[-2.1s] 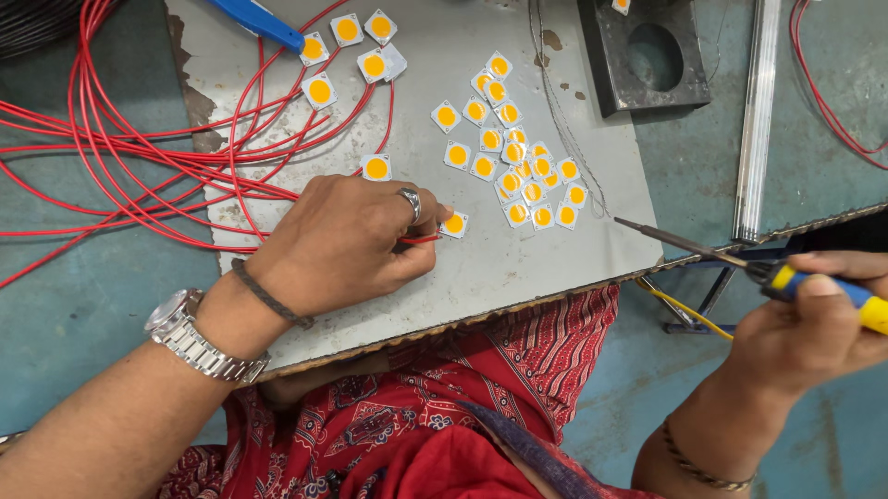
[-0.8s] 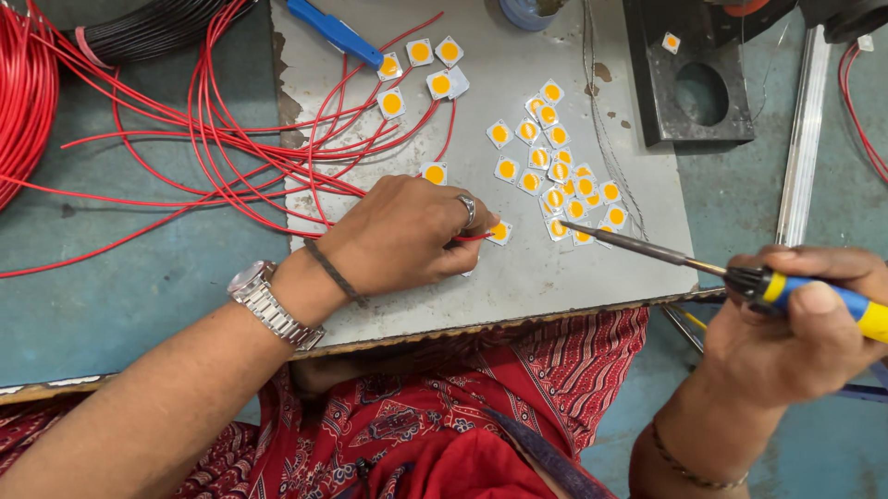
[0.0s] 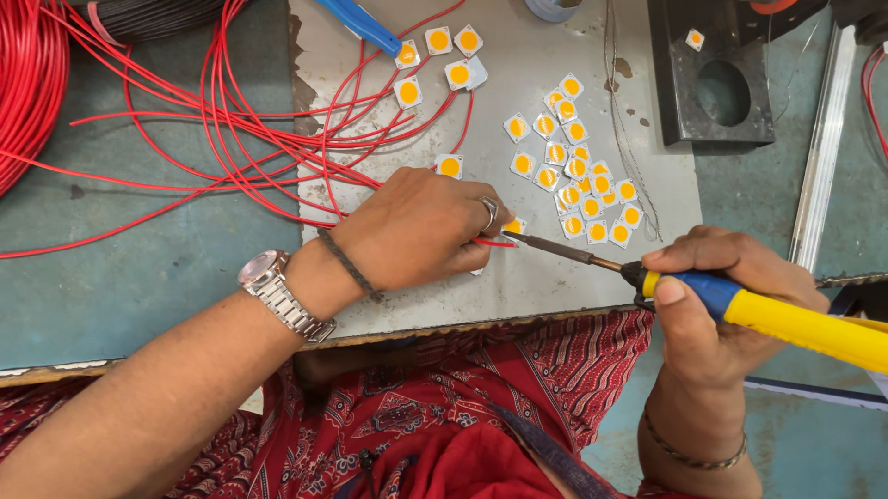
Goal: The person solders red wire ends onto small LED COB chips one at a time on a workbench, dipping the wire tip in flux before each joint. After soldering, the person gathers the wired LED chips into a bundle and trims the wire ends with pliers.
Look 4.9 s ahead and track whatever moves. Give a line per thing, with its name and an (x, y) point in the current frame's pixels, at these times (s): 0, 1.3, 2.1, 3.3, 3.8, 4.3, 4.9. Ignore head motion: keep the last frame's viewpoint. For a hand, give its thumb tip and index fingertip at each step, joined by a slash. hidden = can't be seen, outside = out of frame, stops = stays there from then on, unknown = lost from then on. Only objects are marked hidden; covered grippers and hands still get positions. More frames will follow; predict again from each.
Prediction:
yellow and blue soldering iron: (680, 287) outside (762, 494) outside outside outside outside
bunch of loose red wires: (291, 147) (346, 320) (336, 289) (430, 388) (547, 399) (684, 337) (703, 299)
square LED chip with yellow centre: (513, 226) (552, 379) (566, 356) (705, 466) (806, 471) outside outside
left hand: (480, 246)/(498, 224) (520, 396)/(518, 381) (528, 374)/(520, 355) (655, 486)/(648, 463) (759, 485)/(751, 463) outside/(880, 411) outside/(884, 373)
right hand: (660, 278)/(664, 263) outside/(692, 466) (735, 483)/(737, 445) outside outside outside outside

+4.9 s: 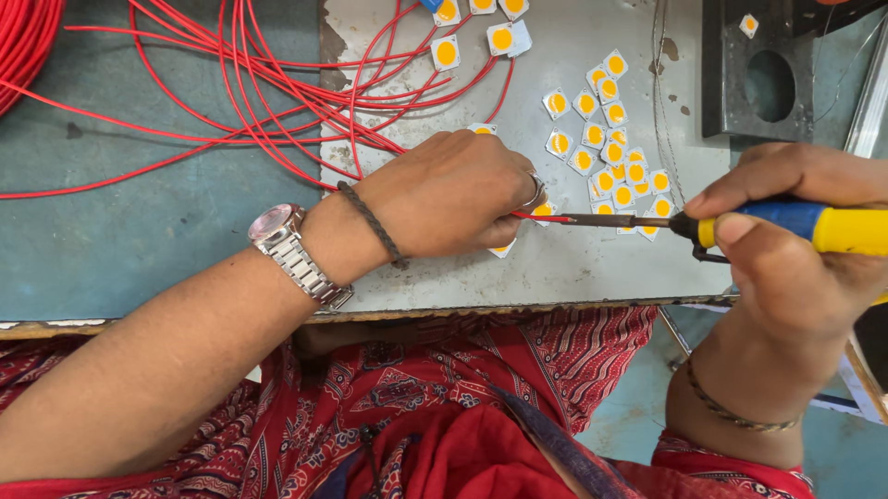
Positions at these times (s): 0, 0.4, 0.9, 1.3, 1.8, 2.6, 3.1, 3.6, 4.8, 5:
yellow and blue soldering iron: (735, 227) (776, 196) (774, 259) outside outside outside (637, 303) (558, 254) (556, 56) (621, 74)
bunch of loose red wires: (319, 111) (338, 84) (380, 100) outside outside outside outside outside outside outside
square LED chip with yellow centre: (542, 211) (570, 189) (590, 198) (529, 37) outside (638, 110) (499, 123) (266, 67) (366, 31) (413, 44)
left hand: (508, 223)/(500, 207) (530, 199)/(527, 185) (555, 210)/(548, 198) (492, 54)/(489, 41) (525, 4)/outside (600, 130)/(597, 114) (458, 147)/(472, 131) (221, 84)/(257, 66) (324, 32)/(343, 29) (398, 72)/(406, 68)
right hand: (742, 234)/(723, 208) (770, 201)/(752, 178) (743, 268)/(731, 231) outside outside outside (598, 307)/(633, 294) (568, 265)/(593, 247) (574, 34)/(564, 53) (645, 52)/(627, 70)

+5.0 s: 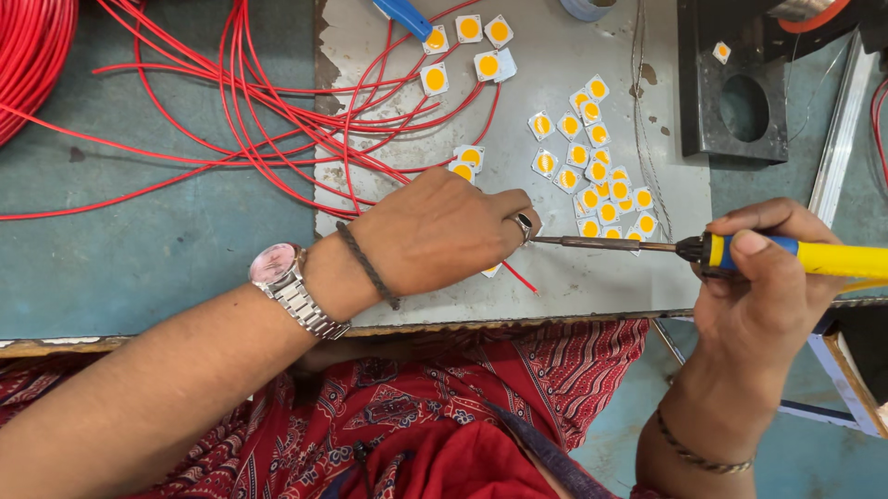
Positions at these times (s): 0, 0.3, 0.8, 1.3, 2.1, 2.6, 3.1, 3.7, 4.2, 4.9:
yellow and blue soldering iron: (730, 252) (821, 290) outside outside outside outside outside outside outside outside
bunch of loose red wires: (312, 130) (430, 178) (529, 180) (588, 167) outside outside (601, 10) (582, 44) (574, 48) (560, 50)
square LED chip with yellow centre: (511, 211) (567, 221) (652, 237) (730, 251) (735, 108) (725, 95) (728, 115) (717, 145) (710, 150) (701, 152)
left hand: (494, 237)/(498, 228) (594, 275)/(594, 268) (675, 272)/(676, 264) (721, 254)/(731, 246) (732, 115)/(748, 91) (718, 101)/(720, 90) (722, 125)/(727, 112) (708, 158)/(710, 147) (703, 163)/(699, 151) (689, 164)/(685, 154)
right hand: (761, 242)/(733, 246) (852, 283)/(815, 284) outside outside outside outside outside outside outside (887, 203)/outside

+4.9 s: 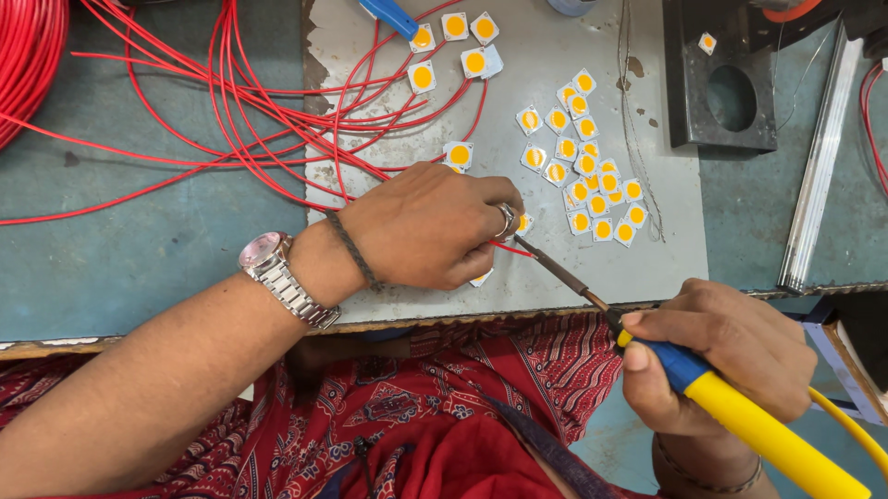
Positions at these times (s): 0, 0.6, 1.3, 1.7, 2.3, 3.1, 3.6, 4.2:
yellow and blue soldering iron: (666, 358) outside (879, 17) outside stops
bunch of loose red wires: (305, 133) (326, 74) (238, 52) (199, 111) (270, 36) (322, 18) (406, 29) (454, 41)
blue-handled pliers: (387, 14) (387, 14) (387, 14) (387, 14) (496, 53) (708, 129) (659, 158) (673, 155)
square LED chip with yellow centre: (522, 222) (536, 176) (583, 193) stops
left hand: (481, 248)/(483, 234) (501, 186)/(509, 171) (443, 140)/(433, 127) (431, 212)/(421, 193) (500, 128)/(480, 109) (598, 36)/(569, 31) (662, 75)/(633, 68) (695, 87)/(680, 78)
right hand: (629, 326)/(649, 313) outside/(885, 257) outside outside (513, 4)/outside (713, 132)/(678, 68) (693, 164)/(654, 125) (714, 164)/(675, 135)

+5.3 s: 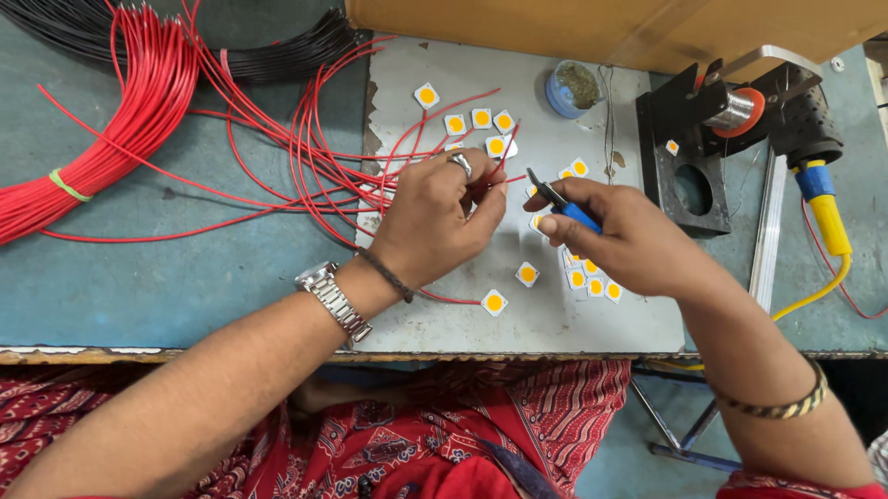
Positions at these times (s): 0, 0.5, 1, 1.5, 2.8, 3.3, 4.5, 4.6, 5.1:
bunch of loose red wires: (347, 177) (379, 169) (438, 191) (517, 218) (563, 269) (622, 287) (549, 420) (536, 431) (483, 497)
blue-handled pliers: (563, 209) (633, 100) (508, 74) hidden (552, 94) stops
small round blue flux tub: (573, 89) (573, 89) hidden hidden (629, 84) (669, 233) (698, 331) (700, 337) (757, 190)
left hand: (503, 190)/(490, 189) (527, 210)/(519, 204) (587, 268)/(579, 251) (695, 297)/(683, 279) (803, 281)/(777, 274) (887, 317)/(858, 310) (847, 444)/(824, 439) (845, 451)/(818, 446) outside
right hand: (542, 226)/(540, 219) (595, 112)/(614, 81) (449, 95)/(452, 59) unknown

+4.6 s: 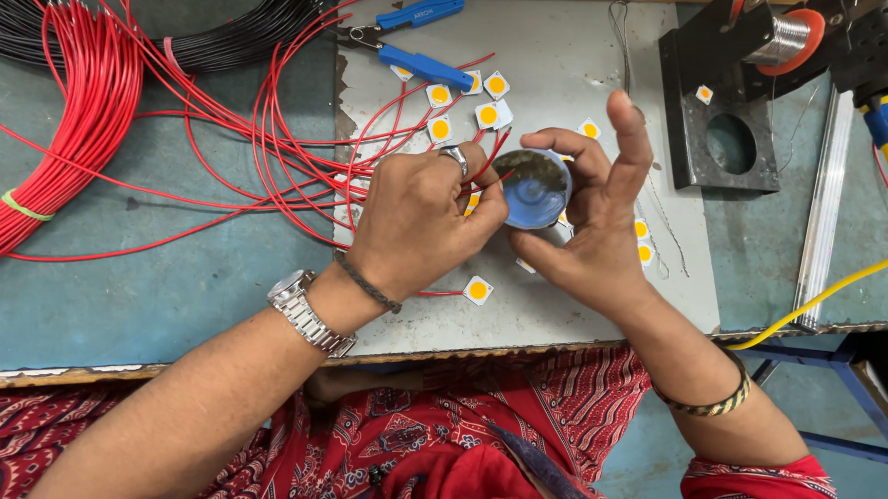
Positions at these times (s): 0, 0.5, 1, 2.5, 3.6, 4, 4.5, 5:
yellow and blue soldering iron: (878, 122) hidden hidden (775, 269) (708, 128) (678, 66) (662, 55) (697, 6)
bunch of loose red wires: (319, 166) (286, 180) (256, 178) outside outside outside outside outside
small round blue flux tub: (531, 190) (588, 86) outside stops
left hand: (494, 186)/(481, 185) (487, 207)/(469, 201) (466, 234)/(451, 226) (226, 96)/(227, 80) (250, 19)/(259, 6) outside outside outside
right hand: (513, 225)/(623, 110) (565, 104)/(601, 69) (815, 175)/(804, 154) (827, 283)/(772, 257) (773, 155)/(717, 145) (716, 85)/(711, 113) (700, 73)/(702, 101) (747, 22)/(747, 65)

